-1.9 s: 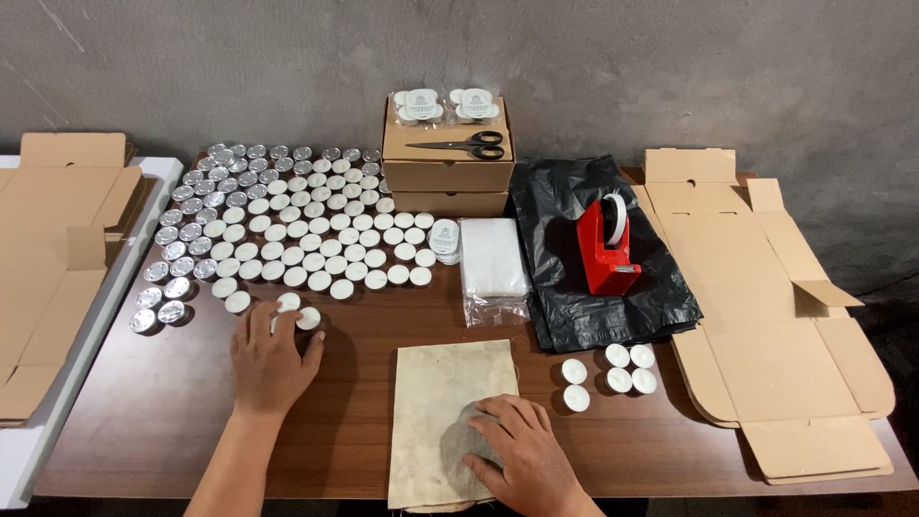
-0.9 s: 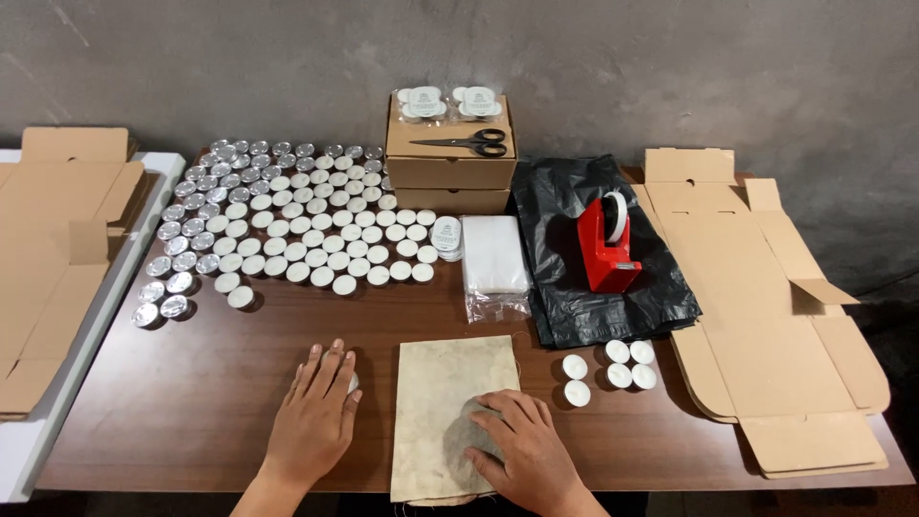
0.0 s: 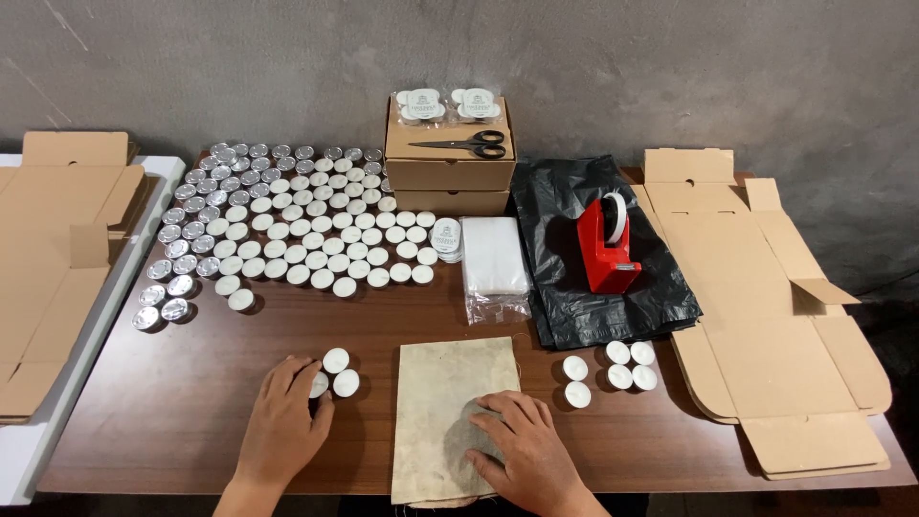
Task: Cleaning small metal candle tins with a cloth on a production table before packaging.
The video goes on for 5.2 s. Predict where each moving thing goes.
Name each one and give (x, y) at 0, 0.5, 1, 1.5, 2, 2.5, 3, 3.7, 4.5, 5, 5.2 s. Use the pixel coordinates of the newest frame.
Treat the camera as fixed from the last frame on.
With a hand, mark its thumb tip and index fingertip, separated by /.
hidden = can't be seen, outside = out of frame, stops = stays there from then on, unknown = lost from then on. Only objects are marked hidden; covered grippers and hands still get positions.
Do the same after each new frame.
white tealight candle in metal tin: (336, 360) (336, 360) (336, 358) (335, 355) (440, 401) (454, 399) stops
white tealight candle in metal tin: (346, 382) (346, 382) (349, 384) (329, 382) (306, 381) stops
white tealight candle in metal tin: (316, 383) (287, 291) stops
left hand: (325, 397)/(318, 364) (273, 308)/(285, 299) (376, 387)/(352, 342) (342, 362)/(337, 340) (447, 422)/(452, 386) (471, 464)/(439, 359) stops
right hand: (468, 452)/(472, 421) (471, 452)/(473, 422) (470, 452)/(471, 419) (469, 452)/(472, 419) (480, 449)/(480, 413) (442, 422)/(447, 379) (461, 417)/(449, 387) (457, 418)/(454, 388) (453, 409)/(459, 385) (449, 421)/(458, 383) (452, 410)/(457, 392)

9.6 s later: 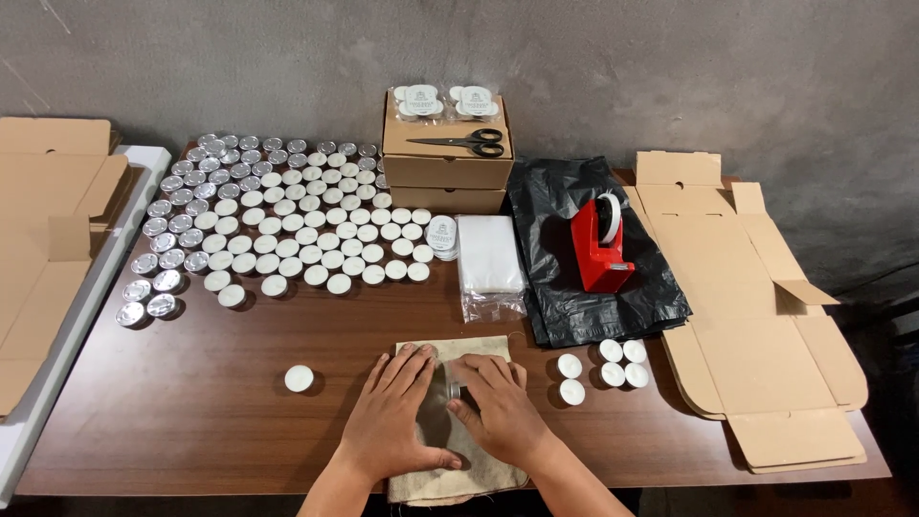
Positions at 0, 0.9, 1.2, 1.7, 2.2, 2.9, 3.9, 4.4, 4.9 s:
right hand: (451, 402)/(450, 368) (447, 410)/(449, 380) (450, 401)/(447, 382) (451, 401)/(447, 375) (447, 405)/(447, 388) (452, 400)/(448, 385) (451, 398)/(453, 358) (446, 402)/(446, 378) (442, 409)/(448, 388)

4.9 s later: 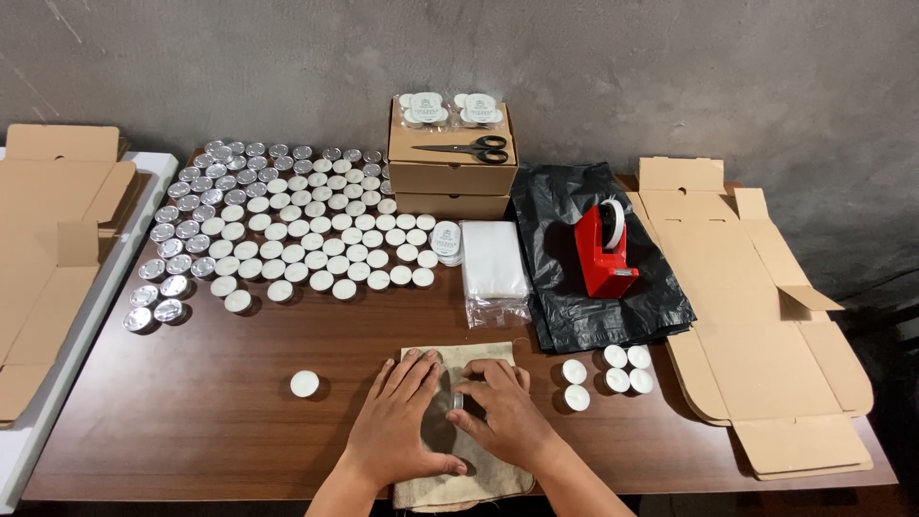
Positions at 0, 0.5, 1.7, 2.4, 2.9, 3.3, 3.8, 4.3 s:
right hand: (448, 415)/(453, 394) (450, 417)/(452, 394) (462, 397)/(451, 386) (457, 418)/(454, 378) (453, 423)/(445, 385) (454, 426)/(447, 384) (452, 419)/(459, 380) (464, 410)/(460, 379)

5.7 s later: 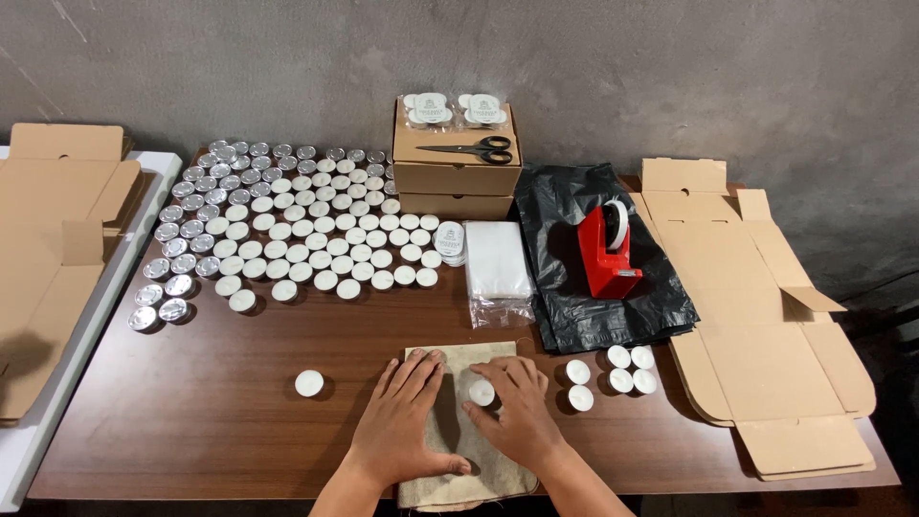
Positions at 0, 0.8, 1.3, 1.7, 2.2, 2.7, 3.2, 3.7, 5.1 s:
white tealight candle in metal tin: (481, 392) (486, 392) (479, 390) (478, 390) (475, 390) (490, 407) (550, 367) stops
white tealight candle in metal tin: (309, 383) (309, 383) (309, 383) (309, 383) (309, 383) (309, 383) (309, 383) hidden (463, 414)
left hand: (474, 471)/(443, 362) (474, 471)/(444, 364) (474, 472)/(443, 362) (473, 470)/(443, 364) (473, 472)/(442, 364) (475, 475)/(442, 361) (475, 473)/(442, 359) (344, 376)/(329, 346) (466, 461)/(441, 378)
right hand: (468, 404)/(471, 371) (470, 404)/(476, 373) (477, 405)/(467, 377) (476, 409)/(465, 377) (463, 419)/(465, 370) (487, 426)/(472, 394) (544, 380)/(544, 355) (489, 438)/(490, 410) (442, 445)/(456, 386)

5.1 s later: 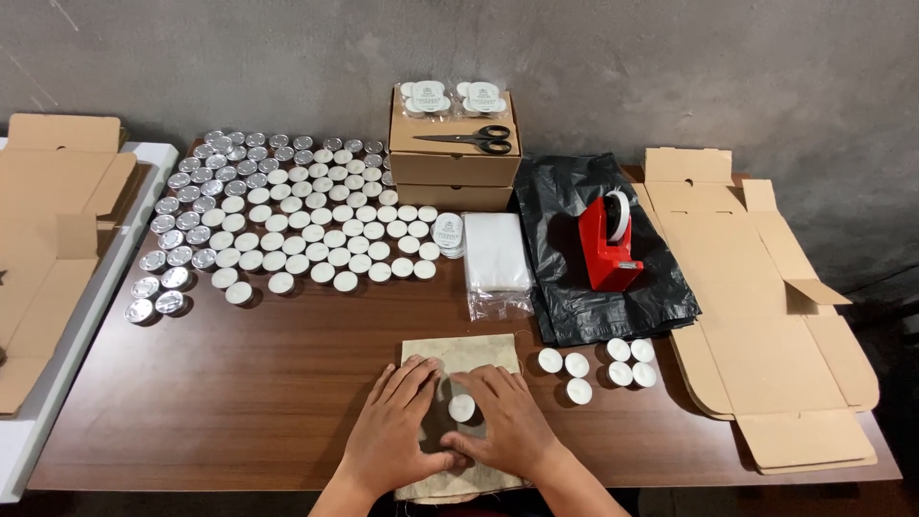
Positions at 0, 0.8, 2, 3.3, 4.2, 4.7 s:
right hand: (440, 439)/(454, 380) (450, 438)/(454, 383) (449, 438)/(459, 381) (454, 428)/(462, 396) (442, 437)/(476, 403) (456, 431)/(456, 394)

